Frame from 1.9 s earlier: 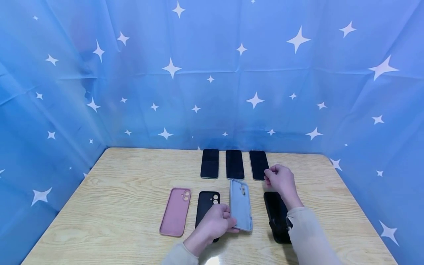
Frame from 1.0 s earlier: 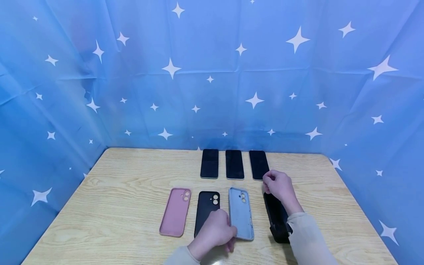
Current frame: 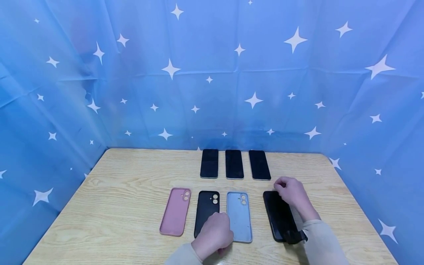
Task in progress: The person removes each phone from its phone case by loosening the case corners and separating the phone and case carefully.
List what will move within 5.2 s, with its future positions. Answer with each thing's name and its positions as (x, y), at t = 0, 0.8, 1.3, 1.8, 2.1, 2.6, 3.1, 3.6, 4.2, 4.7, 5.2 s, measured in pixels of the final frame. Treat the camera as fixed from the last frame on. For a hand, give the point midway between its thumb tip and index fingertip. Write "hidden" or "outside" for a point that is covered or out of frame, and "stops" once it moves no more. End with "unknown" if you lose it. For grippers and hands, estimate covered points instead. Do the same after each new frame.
black-screen smartphone: (280, 216) (280, 216) (280, 216) (281, 216) (280, 214) (274, 207) (262, 197) (254, 194) (251, 195) stops
black phone case: (280, 217) (280, 217) (280, 218) (281, 217) (280, 215) (274, 209) (262, 198) (254, 194) (251, 196) stops
left hand: (230, 239) (241, 224) (253, 218) (256, 218) (254, 218) (252, 216) (253, 208) (253, 213) (249, 215) stops
right hand: (281, 186) (289, 197) (286, 204) (286, 201) (288, 197) (284, 191) (275, 180) (267, 176) stops

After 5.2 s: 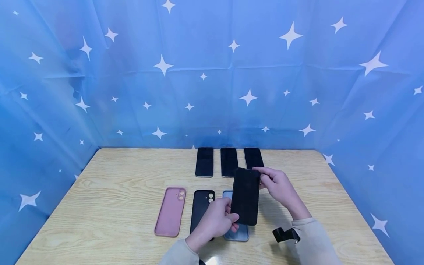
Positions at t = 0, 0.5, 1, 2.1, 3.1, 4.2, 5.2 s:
black-screen smartphone: (245, 197) (246, 197) (246, 198) (240, 188) (234, 177) stops
black phone case: (245, 197) (246, 198) (246, 198) (240, 189) (234, 177) stops
left hand: (242, 216) (243, 216) (242, 216) (239, 208) (236, 195) (238, 196) (235, 193)
right hand: (263, 171) (263, 173) (263, 174) (257, 175) (249, 192) stops

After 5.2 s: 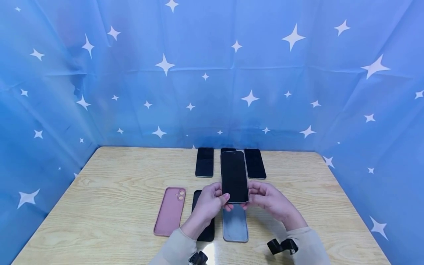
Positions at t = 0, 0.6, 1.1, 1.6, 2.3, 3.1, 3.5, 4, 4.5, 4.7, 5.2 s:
black-screen smartphone: (235, 177) (232, 176) (233, 178) (234, 177) (239, 178) (247, 176) (256, 174) (266, 173) (272, 172) (275, 172) (282, 171)
black phone case: (235, 177) (232, 176) (233, 179) (233, 178) (226, 178) (232, 180) (236, 180) (241, 183) (246, 187) (248, 190) (254, 194)
left hand: (236, 194) (232, 194) (233, 196) (234, 197) (236, 196) (234, 190) (236, 195) (240, 197) (245, 202) (248, 205) (254, 211)
right hand: (248, 195) (251, 191) (253, 198) (250, 195) (254, 195) (264, 189) (272, 187) (283, 185) (290, 183) (293, 183) (300, 181)

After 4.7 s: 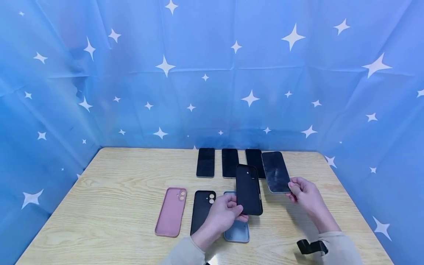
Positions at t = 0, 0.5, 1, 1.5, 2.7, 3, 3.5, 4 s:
black-screen smartphone: (276, 172) (283, 171) (286, 171) (285, 172) (284, 165) stops
black phone case: (248, 190) (254, 194) (258, 198) (261, 202) (266, 208) (267, 212) (267, 214) (267, 216)
left hand: (248, 206) (254, 211) (259, 214) (261, 216) (266, 223) (267, 227) (269, 229) (270, 232)
right hand: (294, 183) (301, 181) (304, 181) (303, 181) (298, 180) (298, 181) (298, 181) (292, 174)

